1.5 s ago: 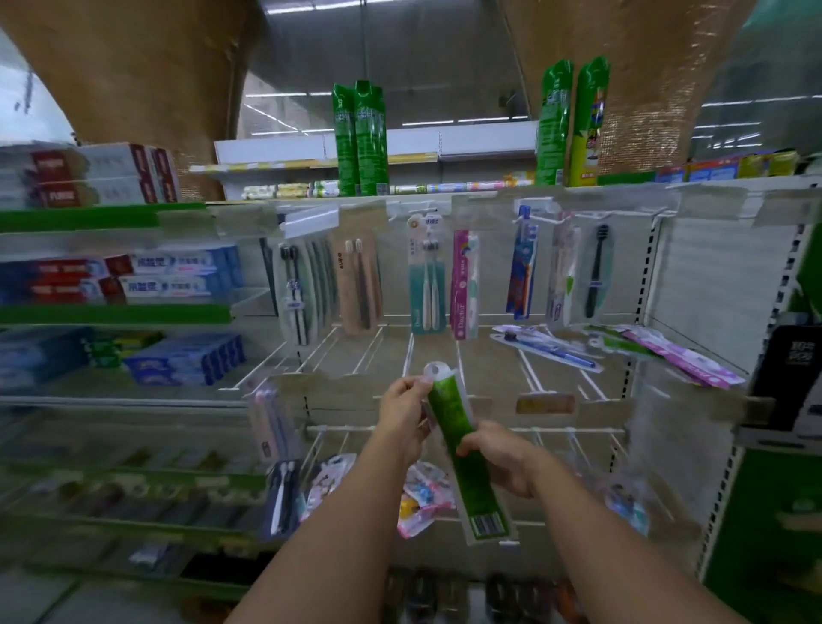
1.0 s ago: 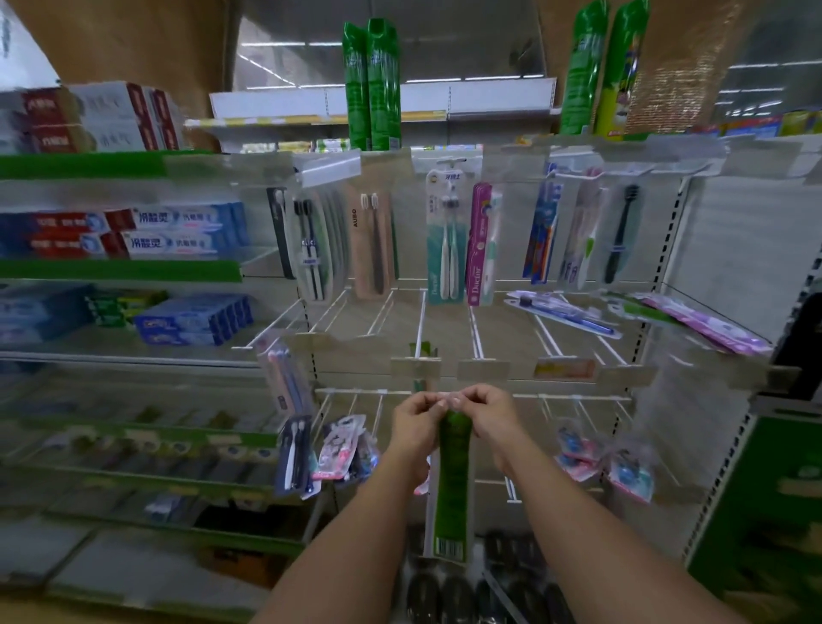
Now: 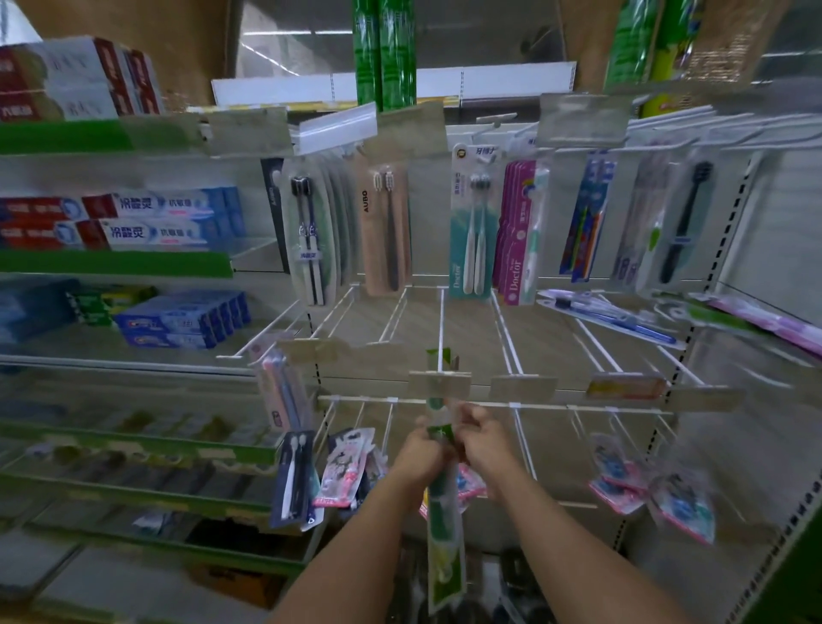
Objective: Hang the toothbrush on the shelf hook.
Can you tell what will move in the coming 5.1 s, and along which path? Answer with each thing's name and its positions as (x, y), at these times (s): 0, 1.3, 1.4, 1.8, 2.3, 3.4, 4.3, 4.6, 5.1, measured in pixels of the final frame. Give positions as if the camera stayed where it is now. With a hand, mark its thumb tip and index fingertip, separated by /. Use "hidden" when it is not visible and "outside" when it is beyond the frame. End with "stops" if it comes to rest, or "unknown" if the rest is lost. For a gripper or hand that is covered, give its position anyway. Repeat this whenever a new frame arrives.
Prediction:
green toothbrush pack: (443, 504) (434, 449) (432, 449) (431, 444) (443, 416) (452, 408) stops
left hand: (457, 443)/(468, 439) (434, 390)/(437, 382) (434, 389)/(437, 381) (425, 378)/(438, 374) (436, 365)/(439, 357) (605, 466)/(615, 481) (629, 319)/(597, 313) (634, 308)/(619, 318) (629, 323)/(614, 306)
right hand: (453, 428)/(443, 413) (445, 387)/(441, 385) (444, 387)/(441, 384) (439, 390)/(441, 379) (438, 381)/(440, 380) (611, 439)/(620, 464) (645, 312)/(630, 314) (636, 317)/(630, 321) (642, 320)/(662, 325)

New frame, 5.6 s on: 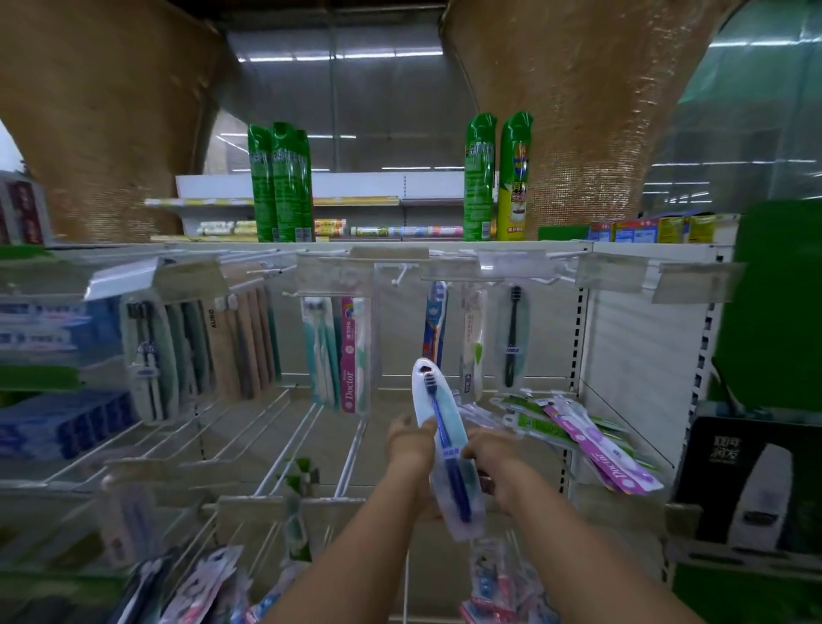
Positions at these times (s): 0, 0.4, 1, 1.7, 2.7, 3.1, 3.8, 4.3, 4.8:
blue toothbrush in clear oval pack: (448, 448) (520, 424) (556, 379) (533, 365) (520, 343) stops
pink Doctor toothbrush pack: (601, 446) (601, 446) hidden hidden (588, 450) (606, 458) (514, 455) (407, 415) (357, 367)
pink Doctor toothbrush pack: hidden hidden hidden hidden hidden (604, 447) (505, 452) (352, 413) (317, 366)
left hand: (433, 421)/(416, 415) (512, 405)/(523, 396) (538, 354)/(548, 333) (519, 342)/(514, 340) (567, 444)/(576, 432) (588, 441)/(578, 430) (491, 446)/(502, 437) (332, 414)/(348, 414) (299, 377)/(309, 379)
right hand: (465, 459)/(453, 453) (528, 391)/(519, 380) (577, 348)/(565, 331) (548, 355)/(543, 366) (573, 424)/(590, 435) (575, 448)/(585, 446) (507, 449)/(504, 436) (402, 401)/(402, 390) (359, 354)/(367, 349)

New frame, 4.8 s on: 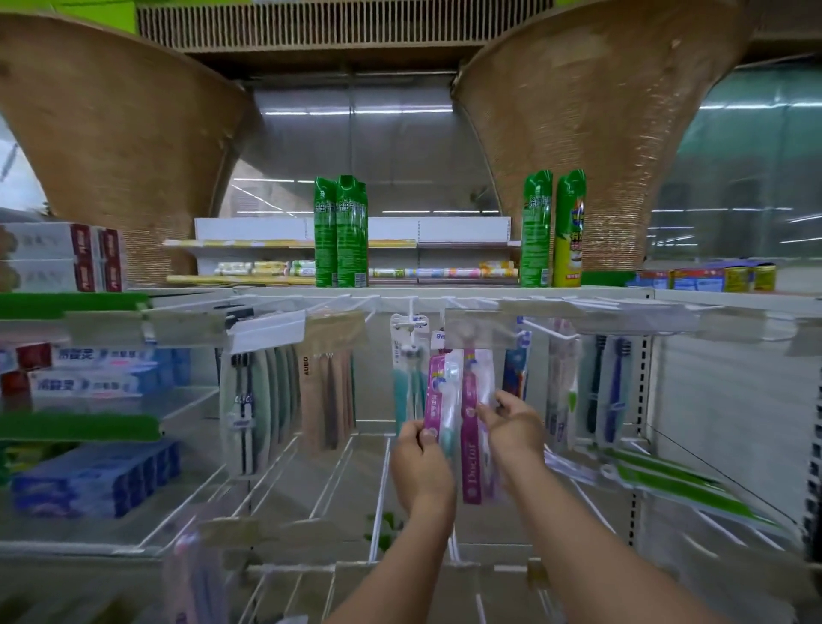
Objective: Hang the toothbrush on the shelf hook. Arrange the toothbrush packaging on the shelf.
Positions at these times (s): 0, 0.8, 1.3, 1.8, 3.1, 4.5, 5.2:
pink Doctor toothbrush pack: (478, 418) (453, 395) stops
pink Doctor toothbrush pack: (443, 418) (475, 433) (475, 429) (461, 407) stops
green toothbrush pack: (690, 494) (690, 494) (690, 494) (690, 494) (661, 484) (476, 567) outside
left hand: (424, 430)/(443, 432) (463, 434)/(480, 436) (456, 417)/(472, 419) (456, 429)/(446, 427) (627, 470)/(632, 464) (436, 479)/(440, 480) outside
right hand: (482, 405)/(482, 399) (492, 404)/(485, 407) (485, 388)/(482, 392) (508, 421)/(503, 422) (688, 498)/(668, 477) (470, 534)/(461, 521) outside

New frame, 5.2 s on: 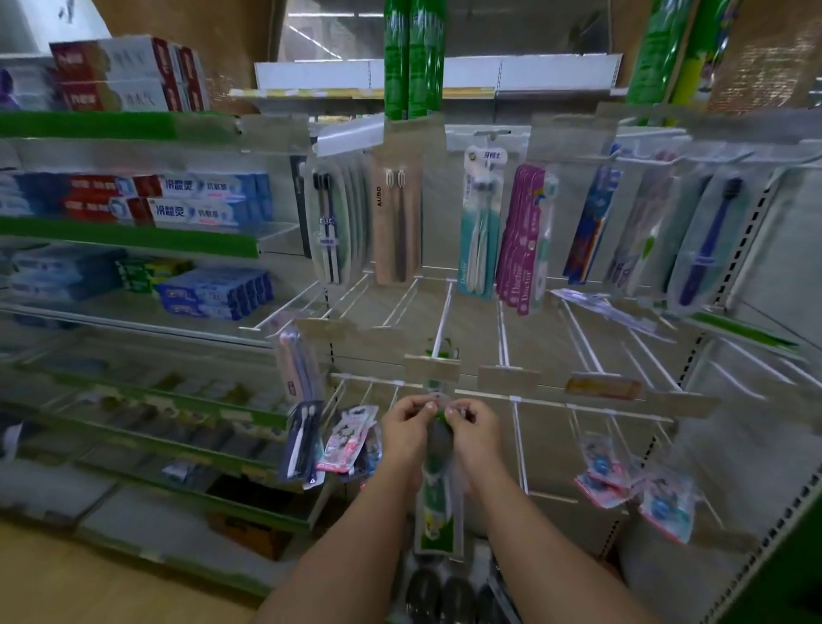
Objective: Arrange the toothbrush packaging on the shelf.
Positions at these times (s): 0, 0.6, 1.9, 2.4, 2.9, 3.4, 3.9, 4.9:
green toothbrush pack: (439, 476) (433, 439) (438, 419) (433, 402) stops
left hand: (433, 408)/(442, 403) (434, 385)/(437, 381) (423, 373)/(434, 374) (427, 367)/(431, 363) (428, 411)/(444, 418) (536, 383)/(566, 403) (646, 326)/(658, 329) (643, 311)/(647, 306)
right hand: (445, 412)/(443, 412) (444, 390)/(441, 386) (443, 367)/(446, 364) (452, 366)/(452, 363) (487, 413)/(479, 408) (625, 423)/(613, 444) (746, 343)/(735, 351) (672, 338)/(674, 332)

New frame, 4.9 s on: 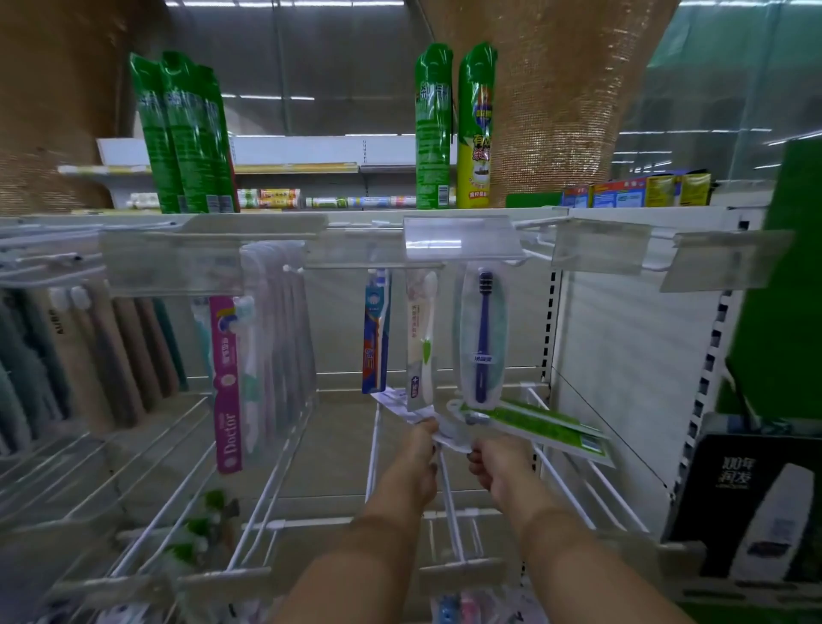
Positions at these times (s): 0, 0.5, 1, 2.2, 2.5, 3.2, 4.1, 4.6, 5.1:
lavender oval toothbrush pack: (421, 418) (428, 458) (414, 495) (272, 531) (203, 518) (147, 584) outside outside outside
left hand: (439, 424)/(445, 417) (428, 452)/(431, 449) (406, 456)/(405, 475) (222, 560)/(249, 532) (123, 522)/(45, 479) (78, 563)/(63, 558) outside outside outside
right hand: (479, 451)/(475, 447) (433, 449)/(432, 459) (454, 532)/(448, 534) (245, 547)/(240, 520) (247, 538)/(236, 531) (145, 525)/(116, 538) outside outside outside

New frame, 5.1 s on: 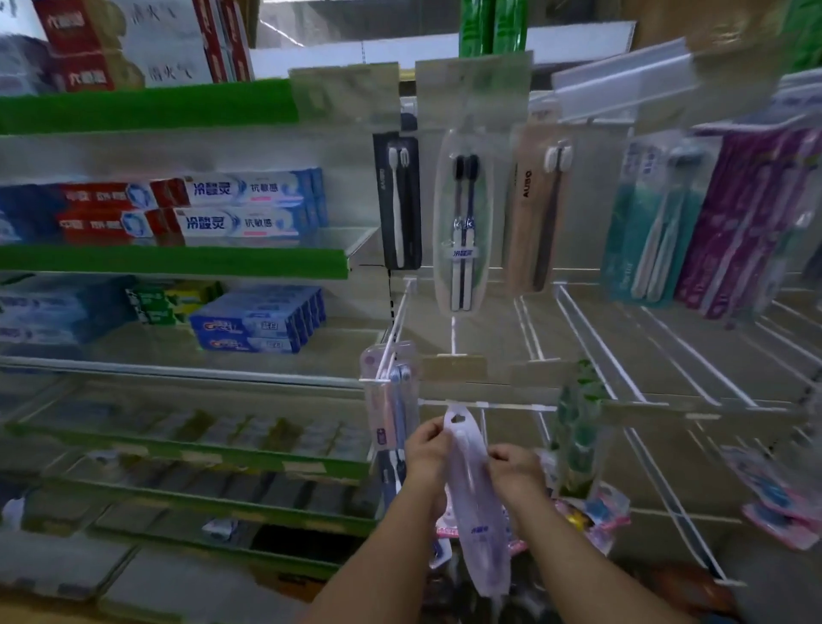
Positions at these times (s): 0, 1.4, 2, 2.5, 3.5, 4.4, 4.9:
lavender oval toothbrush pack: (475, 499) (457, 400) (456, 379) (456, 379) hidden hidden hidden
left hand: (451, 434)/(463, 426) (448, 384)/(457, 391) (468, 414)/(475, 424) (635, 442)/(674, 462) outside outside outside
right hand: (483, 456)/(475, 467) (482, 371)/(473, 383) (511, 420)/(505, 420) (684, 460)/(676, 470) outside outside outside

